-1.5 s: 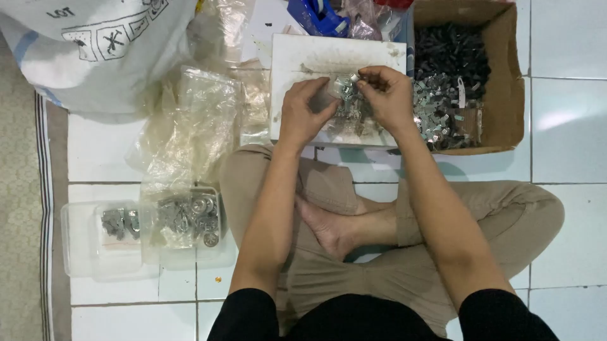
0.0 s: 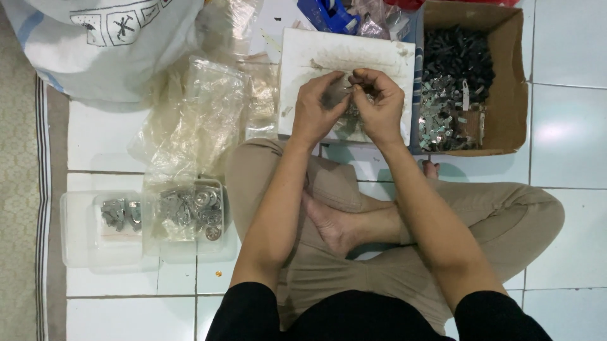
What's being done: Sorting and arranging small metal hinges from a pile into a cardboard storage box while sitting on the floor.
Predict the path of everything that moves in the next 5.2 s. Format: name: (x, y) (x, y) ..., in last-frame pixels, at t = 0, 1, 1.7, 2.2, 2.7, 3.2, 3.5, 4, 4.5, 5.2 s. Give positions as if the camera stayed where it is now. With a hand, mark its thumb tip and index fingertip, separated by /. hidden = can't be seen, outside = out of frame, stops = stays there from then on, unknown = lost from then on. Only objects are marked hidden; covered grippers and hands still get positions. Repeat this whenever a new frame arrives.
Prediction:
small clear bag of metal hinges: (335, 95) (333, 91) (332, 93) (331, 93) (332, 93) (322, 82) (325, 83) (329, 86) stops
left hand: (351, 97)/(342, 73) (343, 95)/(340, 71) (347, 96)/(341, 70) (347, 96)/(339, 70) (347, 97)/(340, 70) (336, 83)/(328, 58) (338, 83)/(332, 60) (345, 88)/(335, 64) (345, 91)/(337, 66) (345, 93)/(339, 67)
right hand: (353, 87)/(355, 71) (353, 103)/(352, 88) (362, 75)/(364, 69) (352, 83)/(343, 75) (350, 78)/(343, 62) (362, 83)/(375, 63) (337, 107)/(344, 76) (347, 94)/(345, 83) (366, 63)/(372, 49) (351, 66)/(359, 51)

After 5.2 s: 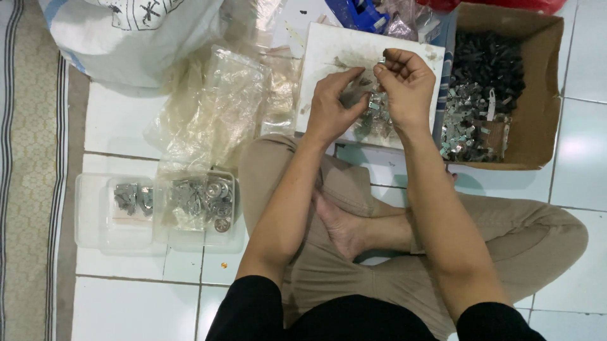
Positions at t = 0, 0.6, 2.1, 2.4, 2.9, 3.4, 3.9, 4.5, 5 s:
right hand: (377, 68)/(386, 53) (394, 75)/(396, 54) (363, 68)/(373, 50) (360, 76)/(371, 58) (368, 79)/(375, 62) (381, 82)/(384, 61) (365, 121)/(403, 93) (372, 102)/(376, 89) (381, 84)/(387, 71)

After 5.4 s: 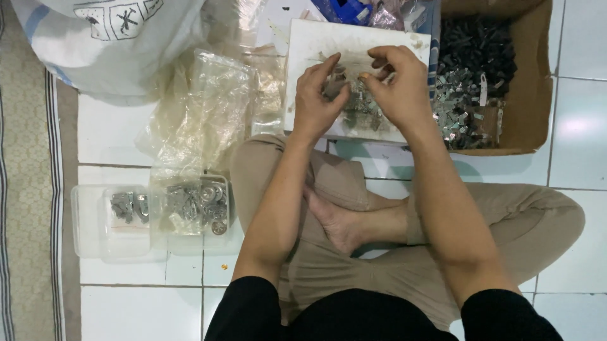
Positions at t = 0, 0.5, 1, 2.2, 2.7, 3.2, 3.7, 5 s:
right hand: (366, 75)/(369, 53) (369, 105)/(375, 84) (357, 103)/(364, 70) (355, 78)/(346, 63) (359, 106)/(372, 64) (368, 97)/(357, 86) (368, 83)/(370, 73) (378, 103)/(396, 58)

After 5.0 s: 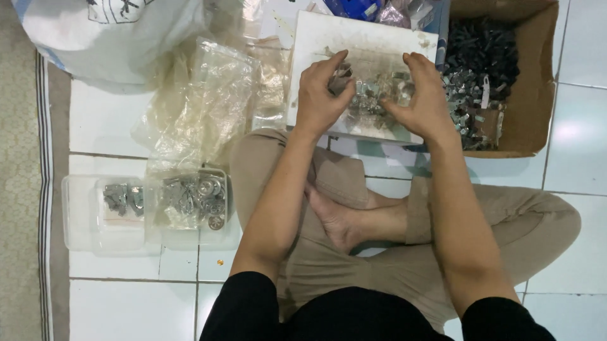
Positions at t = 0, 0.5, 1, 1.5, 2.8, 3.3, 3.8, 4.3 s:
right hand: (382, 99)/(403, 55) (386, 94)/(386, 78) (371, 92)/(378, 73) (380, 92)/(375, 86) (352, 95)/(358, 74) (374, 85)/(368, 74) (366, 50)/(368, 38) (358, 69)/(357, 57)

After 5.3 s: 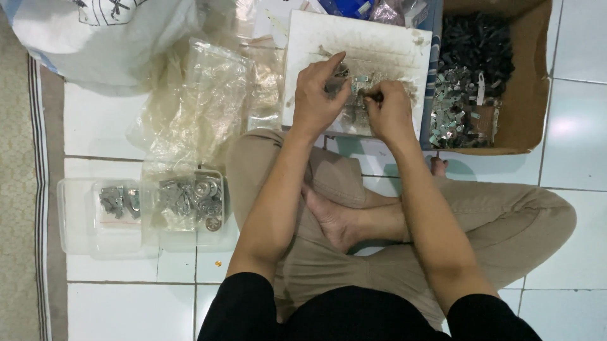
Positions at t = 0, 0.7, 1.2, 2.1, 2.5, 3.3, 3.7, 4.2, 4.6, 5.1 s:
small clear bag of metal hinges: (336, 80) (337, 81) (335, 81) (332, 78) (336, 80) (335, 80) (336, 80) (339, 83) (345, 85) (365, 94)
left hand: (349, 81)/(345, 55) (349, 84)/(345, 55) (346, 82)/(343, 55) (342, 80)/(338, 54) (348, 83)/(344, 55) (346, 82)/(342, 54) (347, 82)/(341, 54) (350, 84)/(345, 55) (347, 89)/(348, 51) (365, 103)/(366, 92)
right hand: (370, 98)/(368, 95) (363, 59)/(361, 55) (355, 93)/(357, 76) (362, 92)/(360, 91) (374, 70)/(374, 69) (360, 94)/(356, 91) (360, 95)/(357, 96) (355, 69)/(352, 66) (362, 88)/(353, 76) (372, 95)/(373, 85)

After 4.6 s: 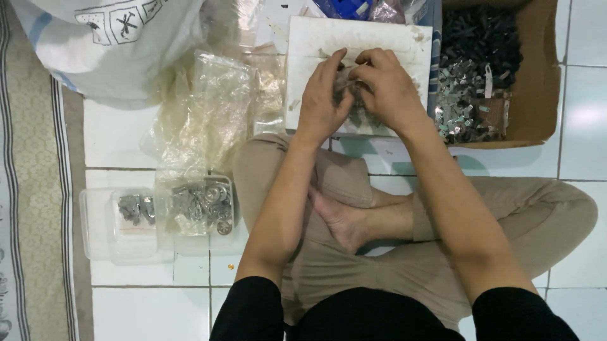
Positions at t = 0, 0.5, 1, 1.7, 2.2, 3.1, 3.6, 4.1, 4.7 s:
small clear bag of metal hinges: (343, 85) (363, 94) (361, 90) (353, 89) (361, 89) (361, 90) (356, 90) (355, 96) (259, 116)
left hand: (346, 90)/(344, 52) (364, 103)/(363, 91) (355, 87)/(354, 86) (337, 90)/(341, 91) (342, 86)/(346, 85) (338, 88)/(345, 87) (336, 91)/(343, 92) (340, 95)/(345, 93) (236, 131)/(242, 128)
right hand: (361, 88)/(351, 76) (371, 94)/(371, 84) (379, 89)/(394, 78) (365, 85)/(365, 76) (363, 86)/(373, 77) (390, 73)/(400, 52) (362, 100)/(379, 62) (349, 104)/(361, 90) (275, 103)/(273, 92)

